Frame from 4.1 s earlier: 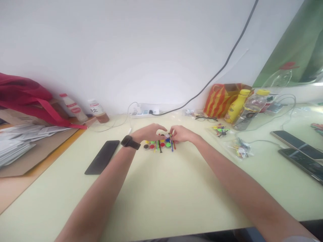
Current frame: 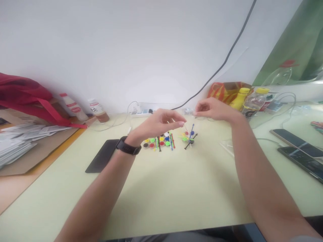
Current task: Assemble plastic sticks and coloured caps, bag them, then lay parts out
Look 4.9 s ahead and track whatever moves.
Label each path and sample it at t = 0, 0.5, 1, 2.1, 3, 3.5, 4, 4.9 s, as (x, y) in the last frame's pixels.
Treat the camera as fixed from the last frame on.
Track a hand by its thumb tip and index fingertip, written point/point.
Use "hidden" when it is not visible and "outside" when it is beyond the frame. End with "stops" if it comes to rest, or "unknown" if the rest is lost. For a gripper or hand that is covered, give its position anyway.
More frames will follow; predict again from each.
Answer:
clear plastic bag: (190, 124) (197, 108) hidden hidden hidden hidden hidden hidden
yellow round cap: hidden (182, 135) (182, 135) hidden (179, 122) (179, 136) stops
red round cap: hidden hidden hidden hidden (196, 134) hidden hidden (176, 119)
red plastic stick: hidden hidden hidden hidden (194, 133) (193, 128) (192, 125) (176, 121)
yellow plastic stick: hidden hidden hidden hidden (180, 122) (186, 131) (186, 134) (186, 134)
left hand: (187, 124)/(187, 125) (176, 130)/(175, 130) (177, 130)/(175, 131) (170, 128)/(169, 130) (181, 127)/(181, 119) (179, 138)/(182, 137) (179, 133)/(181, 127) (180, 121)/(175, 116)
right hand: (195, 116)/(199, 115) (212, 103)/(209, 104) (193, 108)/(192, 108) (199, 136)/(198, 136) (179, 126)/(180, 126) (188, 132)/(187, 129) (193, 126)/(192, 125) (176, 120)/(175, 120)

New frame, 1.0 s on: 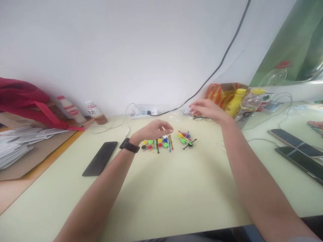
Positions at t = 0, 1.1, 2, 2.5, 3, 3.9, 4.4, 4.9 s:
yellow round cap: (181, 136) hidden (176, 124) (177, 138) stops
red round cap: hidden hidden (194, 136) hidden hidden (173, 121) hidden hidden
red plastic stick: hidden hidden (192, 134) (191, 129) (190, 126) (174, 123) (181, 125) (186, 133)
yellow plastic stick: hidden hidden (177, 124) (184, 132) (184, 135) stops
left hand: (174, 132)/(173, 133) (168, 129)/(167, 132) (179, 128)/(178, 120) (177, 140)/(180, 138) (177, 134)/(179, 129) (177, 123)/(172, 117) (180, 131)/(181, 131) unknown
right hand: (190, 109)/(189, 109) (197, 137)/(196, 137) (177, 127)/(178, 127) (186, 134)/(186, 130) (191, 127)/(190, 127) (174, 121)/(173, 121) (180, 127)/(182, 129) (193, 135)/(195, 135)

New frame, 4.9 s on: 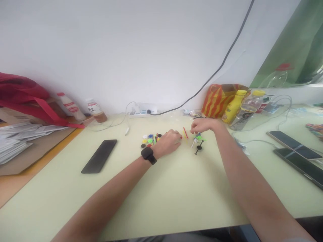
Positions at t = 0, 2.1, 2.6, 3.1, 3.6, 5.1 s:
green round cap: (199, 138) (214, 137) (175, 123) (171, 120) (172, 122) hidden
green plastic stick: hidden (216, 136) (197, 128) (171, 118) (173, 121) (185, 137)
right hand: (192, 135)/(194, 135) (217, 136)/(213, 131) (179, 124)/(178, 118) (172, 121)/(173, 121) (174, 124)/(176, 124) (181, 137)/(181, 136)

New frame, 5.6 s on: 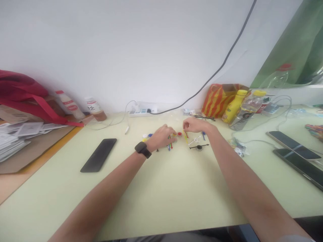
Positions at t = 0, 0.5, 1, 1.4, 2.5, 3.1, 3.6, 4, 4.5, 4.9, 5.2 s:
white round cap: (196, 140) (196, 140) (181, 118) (178, 121) (190, 145) hidden hidden hidden (187, 138) (184, 147) (180, 139)
white plastic stick: (193, 142) (193, 142) (181, 115) (177, 119) (182, 141) (187, 139) (190, 138) (193, 137) (189, 137) hidden hidden
left hand: (177, 139)/(178, 136) (178, 134)/(176, 132) (179, 128)/(180, 120) (179, 125)/(182, 120) (183, 141)/(185, 141) (187, 149)/(189, 150) (191, 149)/(192, 143) (186, 143)/(189, 137) (191, 140)/(192, 136) (185, 150)/(186, 150) (181, 143)/(183, 141)
right hand: (185, 132)/(184, 131) (200, 143)/(198, 139) (179, 125)/(182, 116) (177, 126)/(177, 119) (193, 133)/(191, 133) (197, 133)/(197, 133) (199, 144)/(198, 145) (194, 141)/(190, 137) (188, 137)/(188, 142) (193, 143)/(197, 141) (200, 148)/(201, 147)

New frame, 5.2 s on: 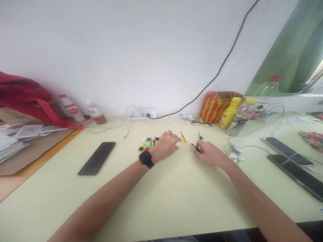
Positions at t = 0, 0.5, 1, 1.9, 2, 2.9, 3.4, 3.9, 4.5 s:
black round cap: (198, 150) (192, 148) (186, 145) (171, 152) (171, 151) (173, 148) stops
black plastic stick: (196, 148) (192, 142) (187, 148) (186, 140) (185, 137) (184, 137) (186, 142) stops
left hand: (179, 147)/(181, 145) (187, 143)/(189, 139) (187, 150)/(189, 148) (172, 157)/(173, 154) (173, 155)/(176, 148) (175, 145)/(174, 140) (170, 140)/(170, 141) (170, 139)/(171, 141) (171, 142)/(171, 140)
right hand: (197, 153)/(198, 152) (189, 141)/(190, 142) (190, 149)/(190, 148) (186, 138)/(186, 135) (184, 138)/(186, 137) (184, 138)/(184, 139) (192, 133)/(192, 133) (201, 137)/(201, 137) (198, 135)/(196, 135)

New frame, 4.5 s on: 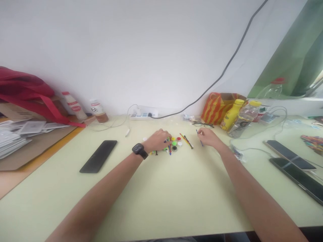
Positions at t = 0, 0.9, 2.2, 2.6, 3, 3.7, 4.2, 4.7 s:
blue plastic stick: (199, 137) (196, 131) (195, 129) (193, 132) (192, 133) (182, 132) (182, 131) (194, 134)
blue round cap: hidden (195, 132) (195, 129) (192, 130) (191, 131) (181, 132) (180, 133) hidden
left hand: (172, 142)/(173, 140) (169, 143)/(172, 143) (171, 143)/(172, 145) (170, 143)/(171, 145) (172, 144)/(171, 144) (183, 135)/(183, 130) (182, 136)/(183, 134) (187, 149)/(187, 148)
right hand: (200, 136)/(198, 136) (196, 132)/(195, 131) (194, 124)/(194, 127) (191, 125)/(193, 129) (190, 127)/(192, 131) (181, 128)/(181, 133) (182, 135)/(182, 133) (193, 136)/(190, 133)

